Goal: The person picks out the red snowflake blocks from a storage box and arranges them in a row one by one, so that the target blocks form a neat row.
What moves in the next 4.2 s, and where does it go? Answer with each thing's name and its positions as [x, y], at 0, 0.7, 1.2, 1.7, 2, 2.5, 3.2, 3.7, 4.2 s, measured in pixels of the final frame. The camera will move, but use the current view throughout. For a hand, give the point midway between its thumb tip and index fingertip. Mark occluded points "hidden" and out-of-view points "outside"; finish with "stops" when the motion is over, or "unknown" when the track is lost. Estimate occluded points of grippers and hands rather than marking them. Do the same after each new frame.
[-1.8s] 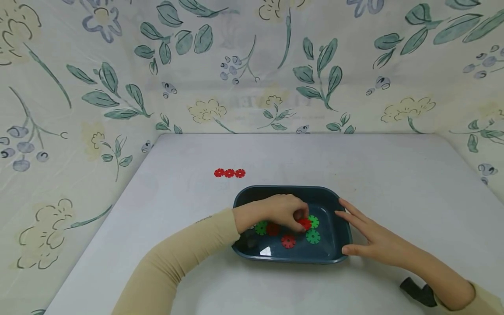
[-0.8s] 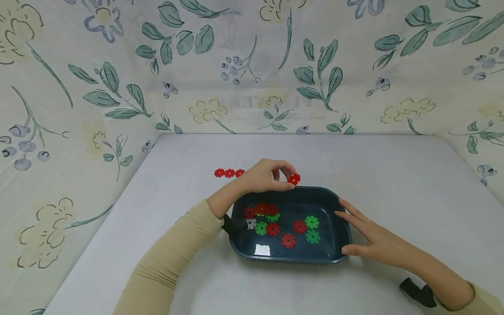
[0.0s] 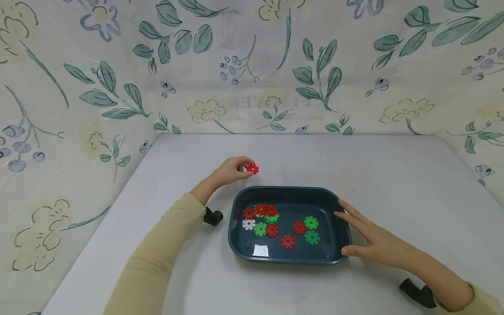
left hand: [248, 170] [248, 175] [246, 175] [243, 176] [242, 175] [242, 175] [246, 146] [255, 178] [238, 221]

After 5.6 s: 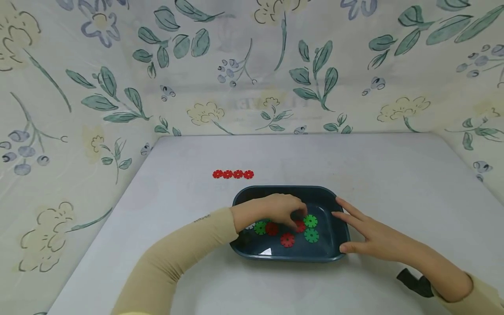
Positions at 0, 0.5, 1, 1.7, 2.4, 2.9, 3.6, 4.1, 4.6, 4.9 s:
red snowflake block: [299, 227] [299, 228] [299, 228] [299, 228] [301, 199] [279, 164] [259, 164] [259, 171] [260, 174] [261, 176]
left hand: [297, 224] [295, 228] [296, 229] [296, 230] [296, 202] [276, 164] [255, 163] [255, 171] [255, 175] [256, 176]

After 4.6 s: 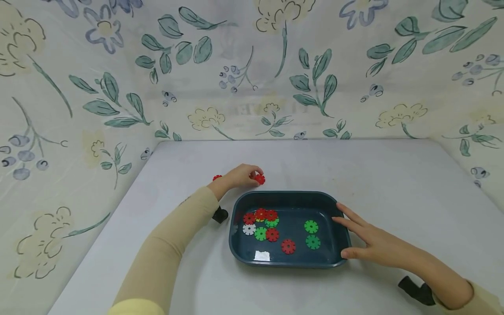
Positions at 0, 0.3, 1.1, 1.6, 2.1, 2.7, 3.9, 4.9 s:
left hand: [256, 180] [256, 181] [256, 180] [255, 177] [267, 161] [295, 208] [286, 248] [292, 242]

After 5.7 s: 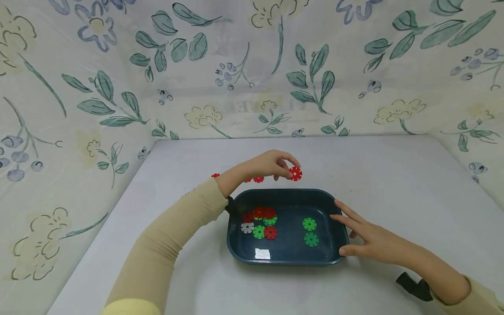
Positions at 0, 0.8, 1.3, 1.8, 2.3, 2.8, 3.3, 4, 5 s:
red snowflake block: [295, 173] [267, 164] [268, 169] [272, 176] stops
left hand: [291, 173] [262, 163] [263, 168] [267, 175] [268, 178] [265, 178] [263, 178] [251, 158] [233, 226]
right hand: [329, 232] [330, 234] [335, 245] [336, 247] [337, 247] [336, 246] [336, 246] [335, 245] [325, 224]

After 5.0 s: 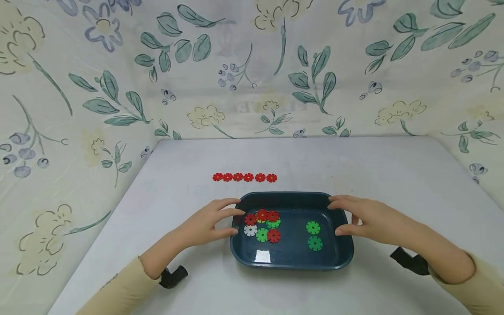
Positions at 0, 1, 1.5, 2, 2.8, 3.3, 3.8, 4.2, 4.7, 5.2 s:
red snowflake block: [274, 236] [273, 236] [272, 236] [273, 240] [269, 220] [274, 179] [285, 164] [287, 167] [286, 176] [284, 178]
right hand: [326, 222] [266, 240] [268, 238] [267, 242] [262, 221] [270, 179] [280, 163] [282, 167] [281, 173] [278, 178]

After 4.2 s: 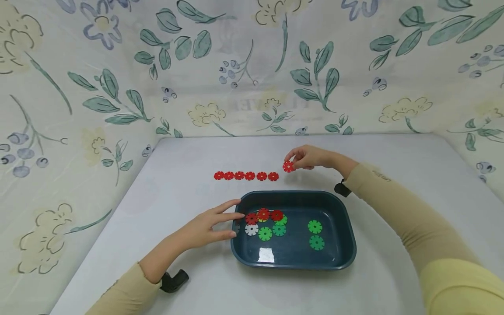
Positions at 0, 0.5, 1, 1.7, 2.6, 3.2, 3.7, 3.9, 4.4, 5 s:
red snowflake block: [289, 166] [288, 175] stops
red snowflake block: [277, 215] [277, 215] [277, 215] [277, 215] [277, 215] [277, 215] [276, 216] [274, 220] [270, 235] [270, 253]
right hand: [284, 165] [282, 172] [280, 177] [279, 173] [276, 187] [266, 217] [268, 223] [267, 227] [263, 238] [263, 250]

